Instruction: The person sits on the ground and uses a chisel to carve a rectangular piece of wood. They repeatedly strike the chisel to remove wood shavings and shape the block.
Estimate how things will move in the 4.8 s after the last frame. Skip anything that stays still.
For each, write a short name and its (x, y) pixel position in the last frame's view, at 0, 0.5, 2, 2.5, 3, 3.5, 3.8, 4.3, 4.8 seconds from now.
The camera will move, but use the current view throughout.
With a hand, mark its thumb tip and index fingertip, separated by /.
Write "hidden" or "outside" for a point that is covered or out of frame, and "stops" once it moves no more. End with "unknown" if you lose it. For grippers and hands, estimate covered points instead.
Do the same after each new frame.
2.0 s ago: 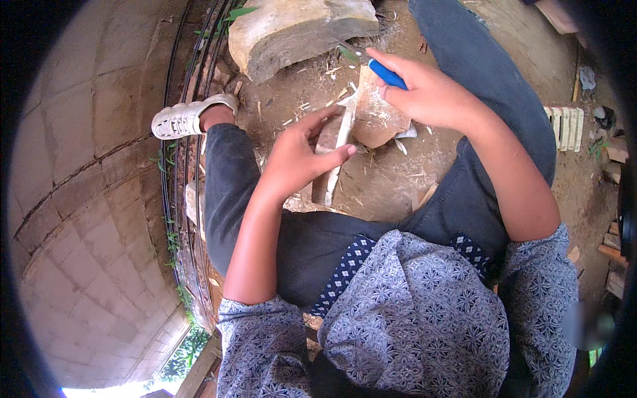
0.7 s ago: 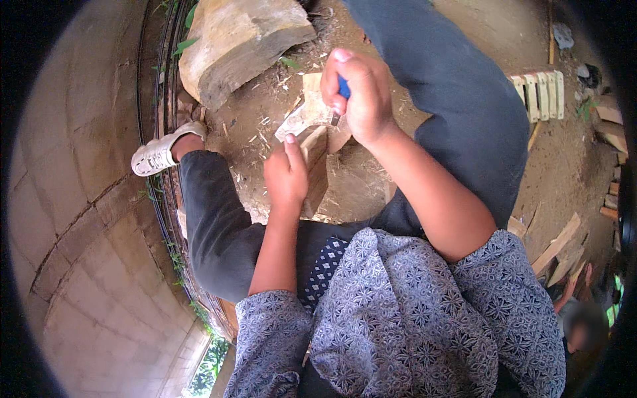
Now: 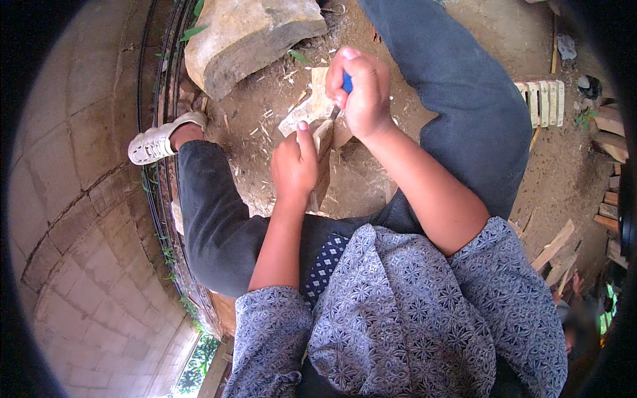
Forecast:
blue-handled chisel: (341, 97) (355, 82) (343, 72) (346, 81) (330, 89) (342, 78) (341, 82) (338, 83) (332, 83)
left hand: (303, 124)/(308, 145) (288, 114)/(308, 137) (293, 120)/(310, 143) (292, 120)/(310, 140) (294, 118)/(313, 139) (305, 116)/(307, 142) stops
right hand: (349, 51)/(341, 85) (369, 34)/(356, 66) (344, 22)/(336, 64) (353, 24)/(344, 64) (324, 38)/(324, 78) (339, 28)/(335, 69) (337, 27)/(334, 70) (328, 32)/(332, 75) (325, 39)/(328, 77)

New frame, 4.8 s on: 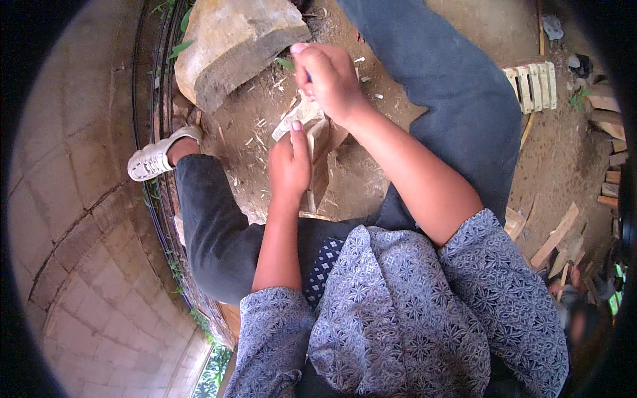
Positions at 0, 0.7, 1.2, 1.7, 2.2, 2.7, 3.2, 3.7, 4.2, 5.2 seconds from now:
blue-handled chisel: (313, 88) (319, 82) (325, 78) (314, 78) (318, 81) (321, 72) (310, 85) (314, 89) (312, 86) (320, 84)
right hand: (301, 45)/(309, 82) (304, 33)/(310, 66) (315, 23)/(318, 62) (301, 25)/(307, 65) (299, 35)/(308, 72) (304, 21)/(309, 62) (292, 40)/(303, 79) (295, 43)/(306, 83) (291, 43)/(302, 82) (311, 31)/(315, 74)

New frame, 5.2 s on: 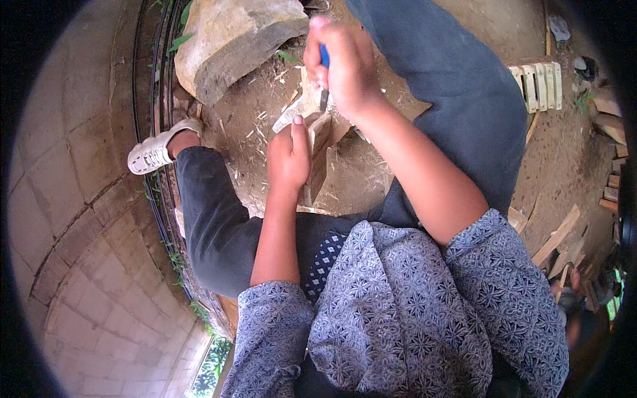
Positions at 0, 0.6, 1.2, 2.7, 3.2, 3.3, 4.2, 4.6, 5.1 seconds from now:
blue-handled chisel: (324, 77) (315, 83) (328, 75) (349, 57) (348, 50) (331, 65) (335, 60) (328, 70) (349, 56)
rectangular wood block: (317, 157) (317, 158) (318, 157) (306, 138) (307, 140) (308, 139) (308, 138) (305, 141) (311, 136)
left hand: (296, 114)/(298, 140) (298, 113)/(300, 140) (299, 116)/(301, 138) (296, 97)/(298, 121) (295, 97)/(299, 122) (295, 97)/(299, 122) (293, 94)/(292, 124) (289, 96)/(292, 125) (293, 126)/(291, 143)
right hand: (316, 22)/(319, 66) (299, 45)/(311, 77) (321, 21)/(320, 60) outside/(345, 42) outside/(337, 40) (329, 9)/(322, 52) (334, 5)/(326, 46) (321, 23)/(319, 61) outside/(357, 27)

